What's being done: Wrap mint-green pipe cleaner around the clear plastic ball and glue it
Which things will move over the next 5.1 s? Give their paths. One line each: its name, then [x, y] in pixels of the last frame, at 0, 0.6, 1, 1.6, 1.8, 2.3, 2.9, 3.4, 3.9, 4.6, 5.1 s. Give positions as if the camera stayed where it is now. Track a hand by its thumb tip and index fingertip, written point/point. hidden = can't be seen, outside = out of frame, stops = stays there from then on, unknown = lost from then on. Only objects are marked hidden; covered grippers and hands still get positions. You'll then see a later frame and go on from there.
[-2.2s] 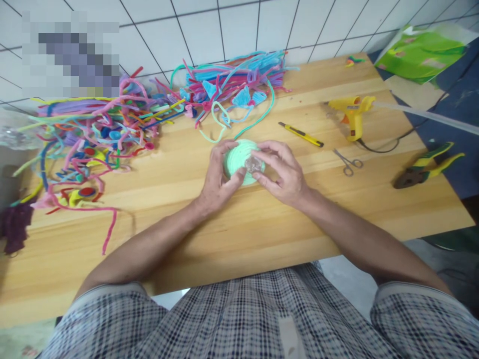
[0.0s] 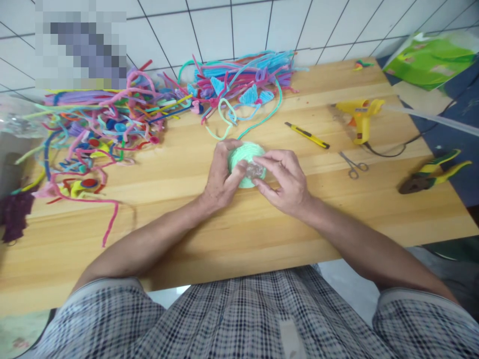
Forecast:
left hand: [243, 164]/[242, 146] [252, 171]/[254, 150] [254, 175]/[257, 150] [257, 177]/[258, 151] [256, 176]/[256, 150] [254, 173]/[252, 149] [253, 173]/[248, 151] [253, 170]/[245, 145] [250, 168]/[245, 148] stops
right hand: [254, 179]/[249, 159] [262, 170]/[258, 166] [263, 170]/[264, 168] [264, 169]/[266, 173] [265, 169]/[265, 173] [269, 166]/[261, 168] [266, 166]/[264, 168] [264, 169]/[261, 169] [262, 174]/[255, 166] stops

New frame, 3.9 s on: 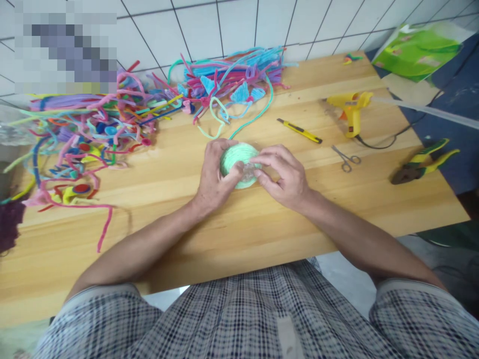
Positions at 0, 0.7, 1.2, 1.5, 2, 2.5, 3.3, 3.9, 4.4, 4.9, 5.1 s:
clear plastic ball wrapped in mint-green pipe cleaner: [241, 165] [239, 165] [239, 165] [240, 166] [243, 165] [243, 166] [244, 165] [249, 165] stops
left hand: [242, 165]/[237, 146] [243, 164]/[233, 147] [243, 165]/[234, 147] [243, 166]/[234, 148] [251, 173]/[241, 147] [251, 173]/[240, 149] [250, 172]/[240, 149] [249, 173]/[242, 146] [254, 172]/[244, 148] stops
right hand: [255, 171]/[247, 163] [253, 174]/[244, 165] [253, 174]/[245, 166] [253, 174]/[247, 167] [255, 167]/[257, 170] [255, 168]/[259, 173] [252, 165]/[261, 150] [253, 163]/[261, 149] [252, 165]/[257, 148] [255, 163]/[255, 147] [255, 161]/[255, 145]

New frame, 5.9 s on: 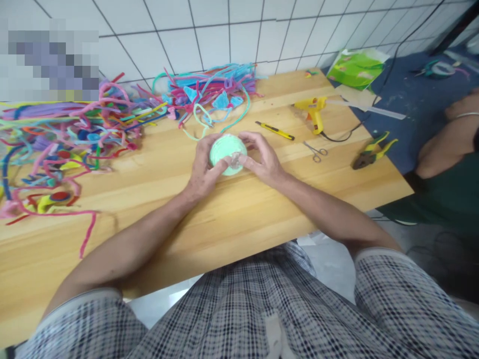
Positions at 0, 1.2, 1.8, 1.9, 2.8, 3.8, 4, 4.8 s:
yellow hot glue gun: [312, 110] [312, 110] [312, 110] [312, 110] hidden [267, 144] stops
left hand: [230, 162]/[221, 138] [227, 159]/[223, 134] [229, 162]/[224, 134] [228, 161]/[222, 134] [225, 156]/[217, 129] [227, 162]/[218, 130] [228, 163]/[218, 130] [226, 160]/[221, 142]
right hand: [237, 161]/[237, 138] [230, 167]/[228, 153] [228, 169]/[228, 155] [230, 164]/[230, 152] unknown

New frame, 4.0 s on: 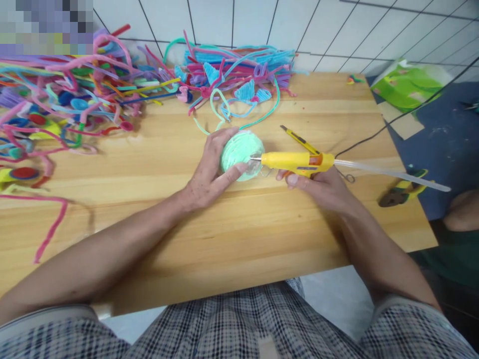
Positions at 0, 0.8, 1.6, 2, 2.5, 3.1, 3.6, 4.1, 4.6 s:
left hand: [243, 174]/[240, 131] [242, 170]/[241, 147] [239, 169]/[239, 153] stops

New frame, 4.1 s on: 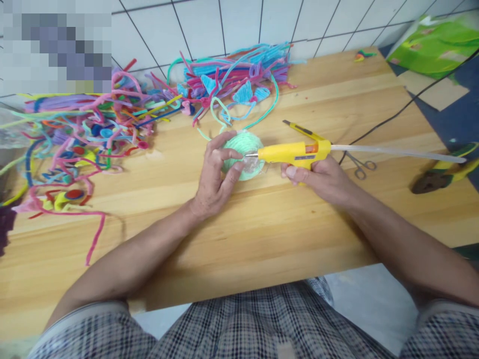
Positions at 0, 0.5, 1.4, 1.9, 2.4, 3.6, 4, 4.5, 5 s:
yellow hot glue gun: [296, 154] [297, 153] [297, 153] [297, 152] [298, 153] [296, 170] [297, 169] stops
right hand: [278, 172]/[286, 174] [278, 172]/[288, 177] [280, 171]/[290, 177] [280, 172]/[290, 177] [280, 172]/[291, 177] [290, 178]/[290, 172] [292, 177]/[294, 173] [293, 177]/[293, 172] [292, 176]/[297, 174]

